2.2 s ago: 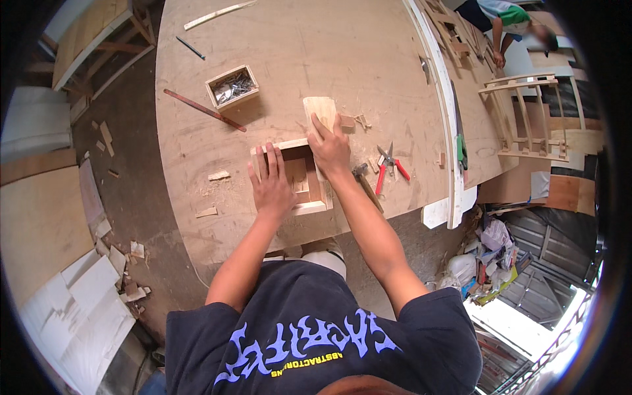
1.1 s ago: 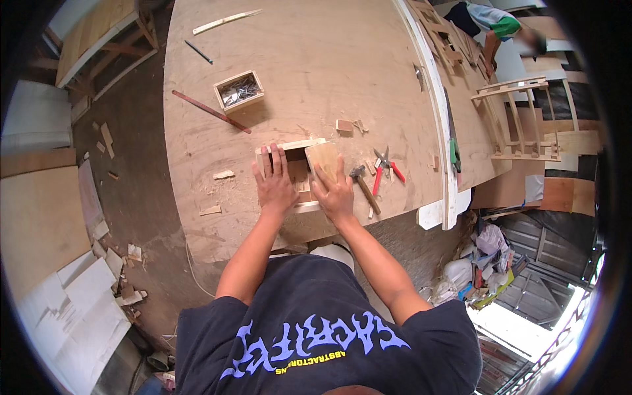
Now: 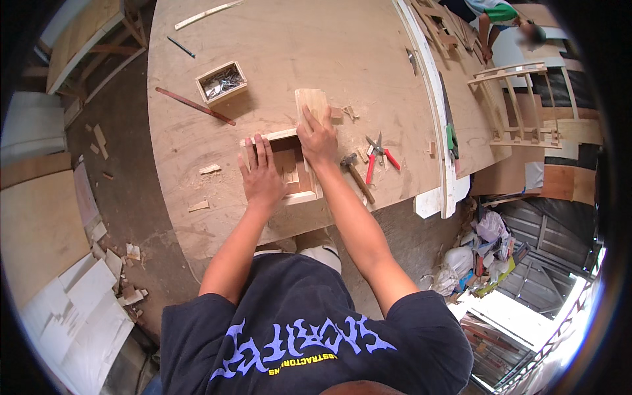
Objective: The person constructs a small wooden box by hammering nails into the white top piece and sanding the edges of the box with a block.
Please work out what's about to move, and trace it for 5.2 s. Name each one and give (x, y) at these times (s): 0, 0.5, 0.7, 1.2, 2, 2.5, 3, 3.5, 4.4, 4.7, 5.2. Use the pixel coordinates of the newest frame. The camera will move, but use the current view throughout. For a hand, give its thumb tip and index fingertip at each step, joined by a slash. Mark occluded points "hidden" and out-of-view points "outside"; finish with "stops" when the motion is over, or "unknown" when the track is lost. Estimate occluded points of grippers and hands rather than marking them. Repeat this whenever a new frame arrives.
small open wooden box with white panel: (283, 167) (284, 167) (278, 164) (272, 160) (287, 146) (287, 148) (290, 152) (293, 152) (292, 153) (287, 152) (286, 147)
wooden sanding block with reddish sandpaper: (314, 120) (317, 123) (321, 181) (337, 183) (354, 172) (340, 173) (332, 119) (335, 118) (339, 113) (329, 128) (329, 115)
right hand: (301, 132)/(307, 114) (302, 132)/(310, 112) (310, 177)/(318, 158) (348, 173)/(338, 168) (363, 161)/(345, 157) (331, 171)/(343, 149) (316, 127)/(330, 108) (318, 128)/(332, 113) (322, 122)/(334, 107) (315, 135)/(328, 118) (317, 121)/(328, 106)

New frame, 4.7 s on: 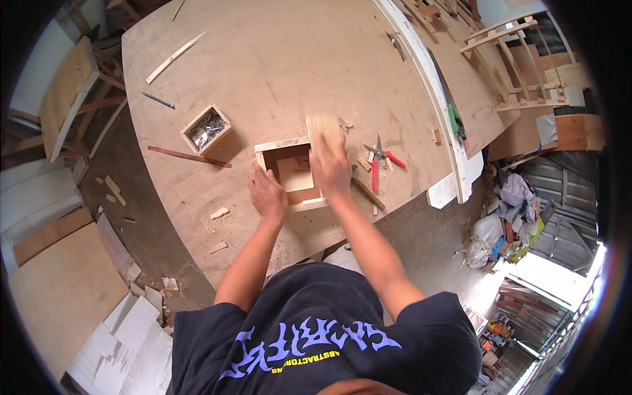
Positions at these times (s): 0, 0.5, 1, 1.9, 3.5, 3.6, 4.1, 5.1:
small open wooden box with white panel: (292, 175) (291, 170) (293, 167) (267, 201) (276, 195) (274, 193) (267, 189) (218, 256)
wooden sanding block with reddish sandpaper: (326, 147) (324, 132) (338, 180) (314, 210) (330, 209) (331, 209) (343, 212) (291, 222)
left hand: (271, 172)/(255, 160) (269, 172)/(250, 162) (270, 173)/(251, 162) (269, 233)/(259, 205) (257, 189)/(267, 161) (255, 186)/(265, 159) (302, 206)/(290, 187) (242, 292)/(235, 281)
right hand: (314, 157)/(323, 136) (313, 143)/(321, 123) (326, 180)/(336, 158) (312, 217)/(293, 187) (328, 205)/(331, 182) (330, 205)/(332, 183) (343, 207)/(345, 190) (288, 218)/(279, 198)

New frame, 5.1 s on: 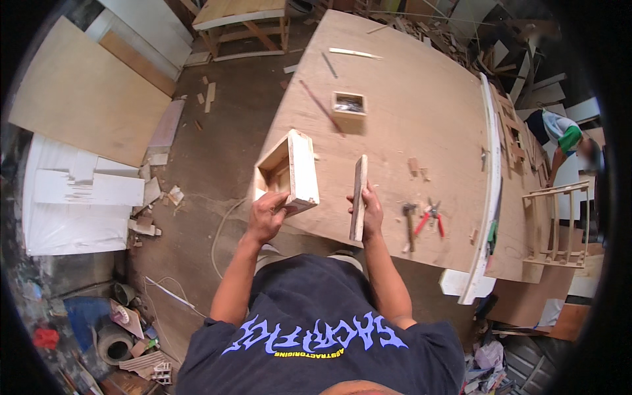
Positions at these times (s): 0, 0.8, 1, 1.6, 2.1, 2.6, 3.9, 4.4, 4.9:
small open wooden box with white panel: (287, 174) (218, 100) (220, 105) (272, 36) (321, 53) (347, 40) stops
wooden sanding block with reddish sandpaper: (358, 197) (252, 111) (245, 118) (267, 62) (291, 66) (297, 60) (363, 42) (370, 50) (370, 49)
left hand: (284, 207)/(290, 193) (211, 125)/(216, 114) (208, 123)/(213, 115) (255, 51)/(263, 48) (296, 57)/(300, 60) (325, 44)/(327, 45) (352, 36)/(367, 36) stops
right hand: (363, 189)/(362, 177) (254, 103)/(260, 100) (247, 110)/(255, 111) (272, 57)/(286, 62) (296, 63)/(306, 75) (301, 57)/(307, 72) (358, 38)/(371, 43) (369, 45)/(381, 52) (369, 44)/(382, 51)

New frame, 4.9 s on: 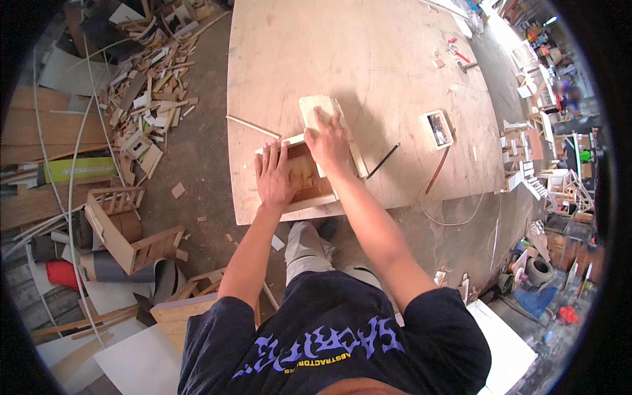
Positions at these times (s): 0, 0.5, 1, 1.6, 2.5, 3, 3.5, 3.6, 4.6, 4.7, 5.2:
small open wooden box with white panel: (299, 175) (301, 176) (299, 178) (302, 179) (303, 180) (302, 182) (301, 181) (297, 181) (288, 160) (292, 162) (268, 151)
wooden sanding block with reddish sandpaper: (322, 129) (324, 133) (327, 132) (294, 133) (277, 142) (278, 143) (278, 141) (320, 125) (366, 194) (357, 185) (333, 165)
left hand: (292, 169)/(282, 141) (286, 164)/(276, 145) (267, 167)/(256, 158) (274, 174)/(265, 165) (264, 176)/(263, 168) (261, 178)/(261, 171) (261, 177)/(261, 171) (261, 177)/(260, 169) (268, 185)/(245, 147) (269, 189)/(248, 153) (244, 191)/(203, 159)
right hand: (309, 134)/(320, 111) (313, 143)/(320, 119) (313, 138)/(320, 115) (282, 145)/(288, 124) (273, 149)/(278, 126) (271, 152)/(274, 130) (272, 153)/(279, 130) (305, 137)/(314, 116) (388, 183)/(367, 172) (377, 173)/(356, 164) (349, 156)/(332, 141)

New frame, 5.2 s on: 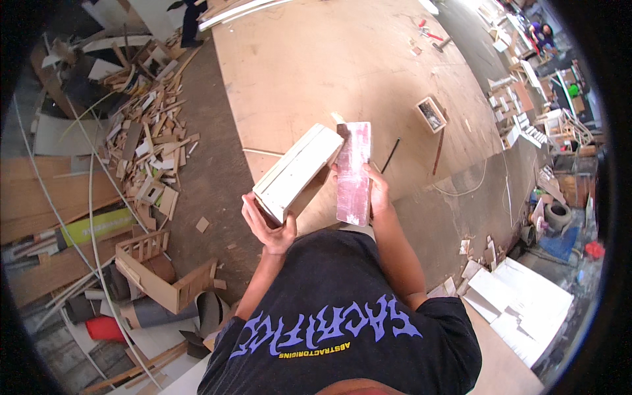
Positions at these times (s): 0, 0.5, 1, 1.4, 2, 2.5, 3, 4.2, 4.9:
small open wooden box with white panel: (297, 174) (297, 172) (273, 175) (286, 176) (333, 163) (377, 164) (388, 168) (388, 165) (393, 175)
wooden sanding block with reddish sandpaper: (354, 173) (357, 177) (370, 174) (366, 184) (389, 168) (412, 153) (425, 139) (411, 135) (425, 144)
left hand: (283, 211)/(244, 193) (292, 210)/(249, 185) (214, 191)/(213, 177) (227, 197)/(221, 186) (283, 195)/(267, 185) (349, 183)/(327, 161) (365, 173)/(345, 163) (370, 170)/(350, 160) (360, 188)/(343, 170)
right hand: (365, 162)/(347, 152) (368, 174)/(347, 156) (384, 164)/(366, 144) (370, 176)/(360, 157) (389, 157)/(375, 148) (409, 149)/(399, 137) (426, 141)/(405, 128) (410, 140)/(393, 144) (423, 148)/(405, 128)

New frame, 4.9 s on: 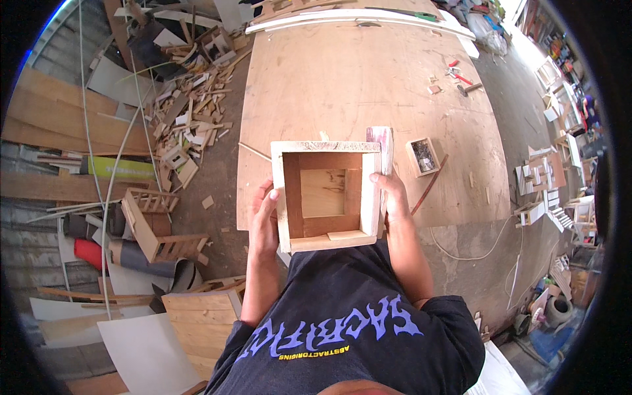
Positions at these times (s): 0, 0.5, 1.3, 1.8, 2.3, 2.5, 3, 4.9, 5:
small open wooden box with white panel: (327, 195) (320, 199) (325, 187) (290, 206) (293, 184) (293, 184) (288, 182) (278, 189) (278, 191)
wooden sanding block with reddish sandpaper: (382, 176) (383, 165) (375, 176) (365, 203) (350, 191) (324, 156) (277, 146) (254, 143) (271, 140)
left hand: (276, 191)/(278, 174) (275, 187)/(263, 163) (301, 218)/(280, 187) (282, 182)/(269, 181) (293, 156)/(269, 144) (287, 158)/(264, 147) (284, 167)/(264, 157) (260, 182)/(245, 174) (261, 180)/(248, 173)
right hand: (372, 178)/(369, 156) (370, 187)/(364, 155) (365, 180)/(354, 176) (357, 189)/(362, 181) (349, 173)/(346, 169) (315, 141)/(320, 133) (275, 144)/(278, 132) (248, 154)/(248, 138) (261, 142)/(264, 132)

